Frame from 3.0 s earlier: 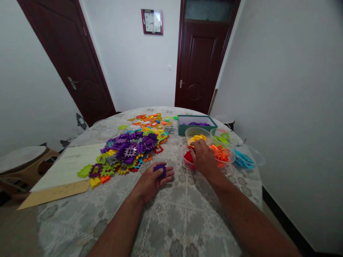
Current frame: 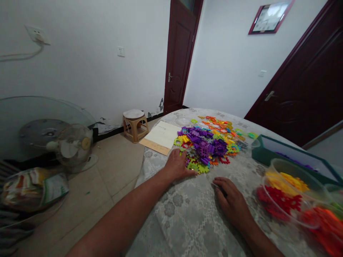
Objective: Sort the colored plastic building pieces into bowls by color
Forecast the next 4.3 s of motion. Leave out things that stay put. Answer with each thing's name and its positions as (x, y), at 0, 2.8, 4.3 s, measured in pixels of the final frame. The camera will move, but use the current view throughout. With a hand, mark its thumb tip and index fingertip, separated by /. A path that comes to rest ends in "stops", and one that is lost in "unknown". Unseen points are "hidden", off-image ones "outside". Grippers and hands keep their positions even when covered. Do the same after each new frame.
lime green gear piece: hidden (231, 171) (237, 184)
yellow ridged piece: hidden (222, 182) (226, 194)
left hand: (196, 174)/(187, 154) (228, 166)/(222, 163) (245, 181)/(241, 177)
right hand: (217, 188)/(213, 184) (247, 178)/(247, 166) (249, 181)/(243, 177)

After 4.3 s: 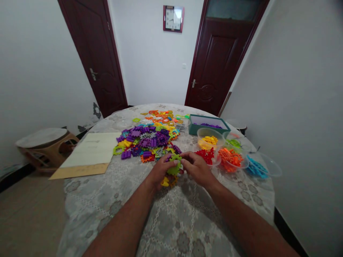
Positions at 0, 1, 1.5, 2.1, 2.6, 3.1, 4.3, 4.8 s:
lime green gear piece: (175, 166) (171, 167) (186, 151) hidden hidden hidden hidden hidden
yellow ridged piece: (165, 182) (164, 180) (164, 179) (165, 179) (164, 178) (194, 148) hidden hidden
dark purple square piece: hidden hidden (167, 163) (168, 164) (167, 161) (172, 161) (201, 131) hidden
left hand: (178, 161)/(178, 158) (166, 150)/(175, 156) (170, 152)/(176, 157) (169, 152)/(176, 157) (164, 150)/(172, 155) (176, 154)/(177, 156) (169, 155)/(167, 158) (149, 149)/(149, 147)
right hand: (181, 159)/(179, 158) (186, 156)/(183, 152) (193, 152)/(190, 148) (232, 137)/(230, 131) (166, 185)/(159, 176) (198, 153)/(191, 147) (204, 131)/(203, 130) (178, 172)/(175, 167)

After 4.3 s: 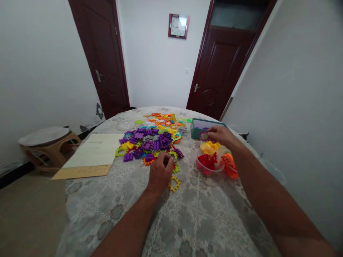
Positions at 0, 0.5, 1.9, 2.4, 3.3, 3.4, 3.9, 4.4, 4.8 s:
yellow toothed ring piece: (174, 184) (174, 184) (171, 182) (173, 170) (212, 142) hidden hidden hidden hidden
orange ridged piece: hidden (156, 187) (160, 183) (158, 206) (158, 206) (158, 206) (155, 213) (206, 152) hidden
orange gear piece: hidden (162, 177) (166, 175) (167, 162) (166, 161) (165, 161) (165, 162) (165, 160) (168, 161)
left hand: (172, 159)/(170, 162) (152, 152)/(153, 150) (162, 188)/(165, 172) (171, 170)/(172, 164) (167, 161)/(166, 165) (167, 161)/(166, 165) (167, 161)/(165, 164) (169, 161)/(166, 164) (169, 161)/(167, 166)
right hand: (208, 135)/(207, 134) (181, 177)/(178, 171) (173, 183)/(175, 184) (177, 168)/(177, 169) (222, 144)/(220, 137) (217, 146)/(213, 141) (158, 219)/(154, 212) (205, 154)/(203, 150) (234, 151)/(236, 149)

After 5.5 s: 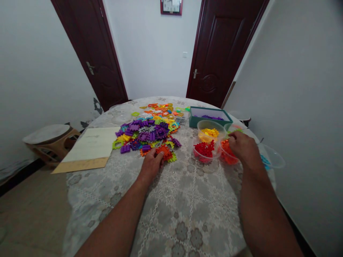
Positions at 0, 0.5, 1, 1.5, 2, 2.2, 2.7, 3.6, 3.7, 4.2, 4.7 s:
orange gear piece: (162, 152) (172, 156) (208, 137) (210, 146) stops
handful of mixed-color pieces: hidden hidden (165, 151) (163, 151) (162, 151) (165, 154) (168, 157) (157, 151) (154, 149) (150, 158) (152, 157)
dark purple gear piece: hidden hidden hidden hidden hidden hidden hidden (171, 154) (172, 154) (174, 147) (171, 157)
left hand: (164, 152)/(163, 156) (173, 158)/(175, 157) (158, 152)/(156, 146) (168, 159)/(157, 144) (167, 165)/(165, 147) (167, 165)/(165, 147) (170, 166)/(169, 148) (162, 159)/(161, 145) (161, 157)/(159, 145) (154, 152)/(154, 141) (158, 150)/(155, 139)
right hand: (232, 138)/(228, 136) (187, 153)/(183, 148) (212, 139)/(210, 138) (168, 150)/(167, 140) (166, 146)/(163, 145) (167, 148)/(163, 144) (173, 148)/(173, 144) (173, 148)/(171, 145) (173, 148)/(172, 145) (175, 144)/(175, 139) (168, 160)/(170, 159)

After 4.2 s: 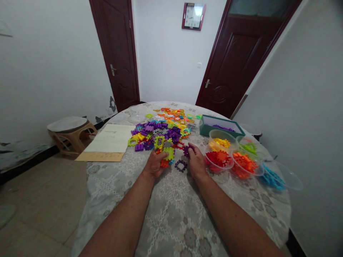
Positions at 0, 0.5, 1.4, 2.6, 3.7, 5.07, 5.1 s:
handful of mixed-color pieces: (165, 158) (167, 157) (168, 158) (170, 162) (171, 164) (172, 171) (172, 171)
dark purple gear piece: (187, 151) (183, 161) (194, 154) hidden hidden hidden hidden
dark purple square frame piece: (181, 166) (181, 164) (190, 162) hidden hidden hidden hidden
lime green gear piece: (169, 153) (170, 152) (173, 154) (177, 156) (204, 149) hidden hidden
lime green square frame piece: (159, 143) (162, 141) (165, 142) (168, 144) (171, 145) (192, 144) (196, 143)
gray gear piece: hidden (171, 143) (173, 146) hidden (177, 152) (184, 159) (185, 160)
left hand: (171, 153)/(170, 142) (174, 152)/(171, 141) (174, 154)/(173, 142) (177, 156)/(177, 147) (178, 155)/(177, 151) (184, 165)/(186, 156) (184, 165)/(186, 155)
right hand: (189, 149)/(189, 144) (180, 163)/(182, 162) (188, 155)/(190, 157) (195, 133)/(192, 132) (207, 150)/(201, 144) (197, 145)/(195, 144) (201, 144)/(199, 142)

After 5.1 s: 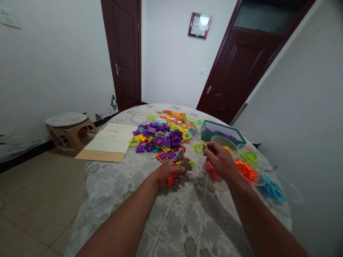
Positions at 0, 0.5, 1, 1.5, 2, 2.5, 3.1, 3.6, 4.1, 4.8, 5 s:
lime green square frame piece: (199, 148) (245, 150) hidden hidden hidden hidden hidden hidden hidden hidden hidden
gray gear piece: (187, 164) (185, 164) (188, 163) (185, 166) (211, 156) (204, 131) hidden hidden hidden hidden hidden
gray lattice piece: (180, 155) (177, 155) (178, 155) (178, 155) (178, 155) (178, 155) (180, 158) (188, 154) (188, 157) hidden hidden
small lime green frame piece: (191, 163) (189, 163) (186, 162) (184, 161) (188, 165) stops
left hand: (186, 170)/(188, 160) (185, 165)/(186, 159) (187, 165)/(186, 161) (185, 159)/(187, 158) (185, 159)/(186, 159) (185, 159)/(186, 158) (188, 168)/(187, 161) (188, 164)/(187, 159) unknown
right hand: (204, 149)/(202, 147) (250, 144)/(249, 140) (187, 167)/(183, 159) (191, 167)/(191, 165) (216, 157)/(212, 150) (208, 132)/(204, 126) (189, 149)/(184, 143) (191, 149)/(189, 147) (191, 152)/(190, 151) (200, 124)/(201, 121) (189, 139)/(189, 139)

